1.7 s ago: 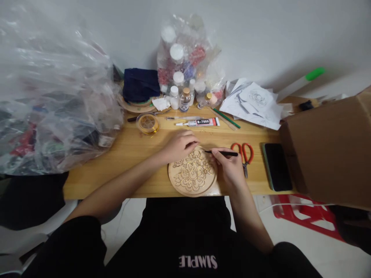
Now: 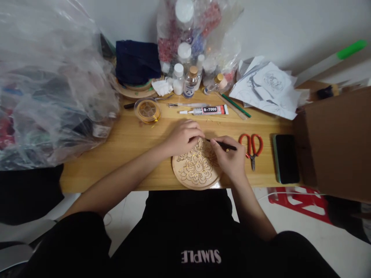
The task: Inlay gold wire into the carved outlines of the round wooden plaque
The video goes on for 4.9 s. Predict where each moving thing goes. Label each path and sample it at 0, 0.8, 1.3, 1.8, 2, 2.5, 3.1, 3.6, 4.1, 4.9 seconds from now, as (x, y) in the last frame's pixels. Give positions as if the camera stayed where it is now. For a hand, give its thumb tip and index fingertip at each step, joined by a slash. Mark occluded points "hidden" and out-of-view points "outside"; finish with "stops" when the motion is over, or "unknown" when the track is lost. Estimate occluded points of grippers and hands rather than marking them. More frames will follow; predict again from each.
black tweezers: (222, 144) (228, 150) (231, 154) (232, 158) (232, 161) (230, 160) (240, 159) (245, 131) (240, 126) (235, 128)
right hand: (212, 140)/(209, 142) (219, 145)/(215, 147) (223, 148)/(219, 150) (224, 151)/(220, 153) (223, 153)/(220, 155) (221, 154)/(218, 155) (229, 150)/(227, 151) (232, 128)/(232, 125) (227, 123)/(227, 120) (223, 125)/(222, 124)

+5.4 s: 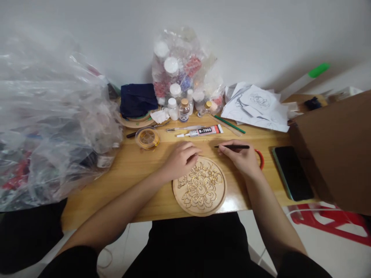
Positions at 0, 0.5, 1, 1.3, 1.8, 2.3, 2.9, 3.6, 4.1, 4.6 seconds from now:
black tweezers: (232, 147) (230, 150) (235, 154) (234, 162) (207, 156) (205, 153) (223, 168) (217, 166) (213, 159) (209, 156)
left hand: (197, 154)/(203, 153) (202, 155)/(206, 152) (200, 155)/(203, 154) (191, 157)/(193, 158) (185, 166)/(187, 164) (184, 175)/(188, 170) stops
right hand: (218, 147)/(218, 147) (219, 153)/(218, 152) (221, 160)/(220, 158) (219, 171)/(218, 169) (201, 167)/(199, 169) (202, 163)/(199, 166) (210, 168)/(208, 165) (204, 167)/(202, 167) (202, 166)/(201, 165) (201, 162)/(199, 166)

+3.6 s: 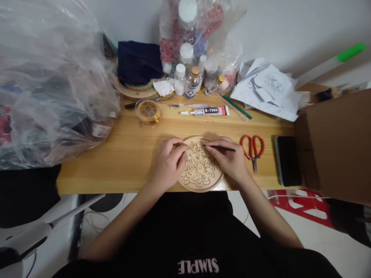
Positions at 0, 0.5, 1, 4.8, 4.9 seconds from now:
black tweezers: (220, 148) (218, 140) (215, 136) (240, 162) (239, 162)
left hand: (184, 153)/(190, 149) (183, 152)/(190, 148) (183, 151)/(189, 146) (192, 125)/(187, 124) (200, 131)/(195, 133)
right hand: (207, 148)/(205, 147) (206, 145)/(204, 145) (205, 141)/(202, 145) (234, 158)/(232, 153) (234, 157)/(232, 152)

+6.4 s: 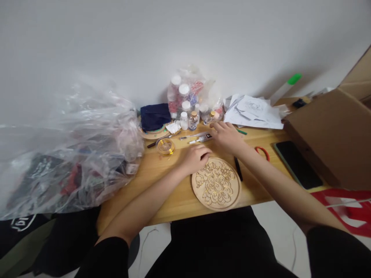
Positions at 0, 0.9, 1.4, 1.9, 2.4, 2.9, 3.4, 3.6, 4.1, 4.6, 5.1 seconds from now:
B-7000 glue tube: (204, 137) (211, 135) (220, 144) (226, 144) (266, 128) (272, 135) (251, 146) (248, 150) (236, 152) stops
left hand: (207, 153)/(212, 155) (205, 144)/(205, 138) (211, 150)/(211, 146) (207, 148)/(212, 144) (224, 153)/(223, 156) (227, 159)/(224, 160) (227, 157)/(219, 156) stops
right hand: (212, 134)/(210, 135) (220, 134)/(224, 121) (234, 124)/(221, 139) (240, 125)/(233, 138) (279, 118)/(265, 129) (280, 118)/(269, 128) (255, 131)/(252, 138) (253, 137)/(247, 143) (238, 140)/(236, 147) stops

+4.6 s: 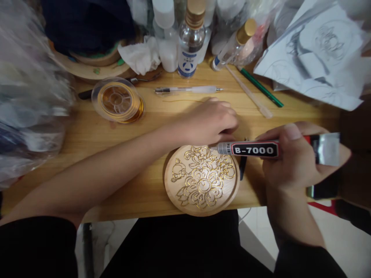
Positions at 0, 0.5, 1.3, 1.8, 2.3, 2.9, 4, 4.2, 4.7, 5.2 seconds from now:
B-7000 glue tube: (261, 150) (260, 150) (259, 152) (265, 152) (292, 137) (333, 123) hidden hidden hidden hidden
left hand: (233, 138)/(222, 136) (232, 139)/(222, 136) (235, 138)/(224, 135) (235, 137)/(223, 135) (236, 138)/(222, 135) (237, 129)/(233, 133) (255, 145)/(257, 138) (239, 142)/(237, 142) unknown
right hand: (280, 126)/(267, 139) (282, 125)/(268, 139) (284, 128)/(265, 141) (292, 129)/(270, 140) (313, 113)/(307, 125) outside/(337, 117) unknown

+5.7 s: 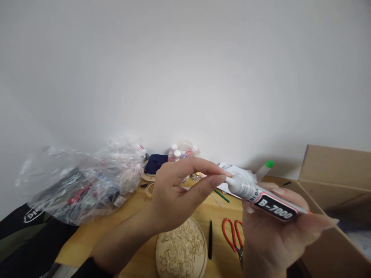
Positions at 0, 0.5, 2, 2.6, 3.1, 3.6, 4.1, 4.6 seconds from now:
B-7000 glue tube: (272, 206) (274, 209) (281, 201) (282, 201) (285, 201) (286, 201) (290, 200) (277, 195)
left hand: (220, 175)/(228, 175) (219, 168)/(228, 170) (229, 172)/(238, 168) (220, 167)/(231, 165) (223, 169)/(229, 165) (223, 167)/(232, 174) (224, 174)/(230, 175) (210, 175)/(211, 178)
right hand: (331, 214)/(277, 194) (352, 241)/(285, 199) (343, 211)/(271, 192) (346, 210)/(273, 191) (350, 210)/(277, 189) (361, 212)/(277, 191) (361, 210)/(281, 192) (331, 201)/(273, 188)

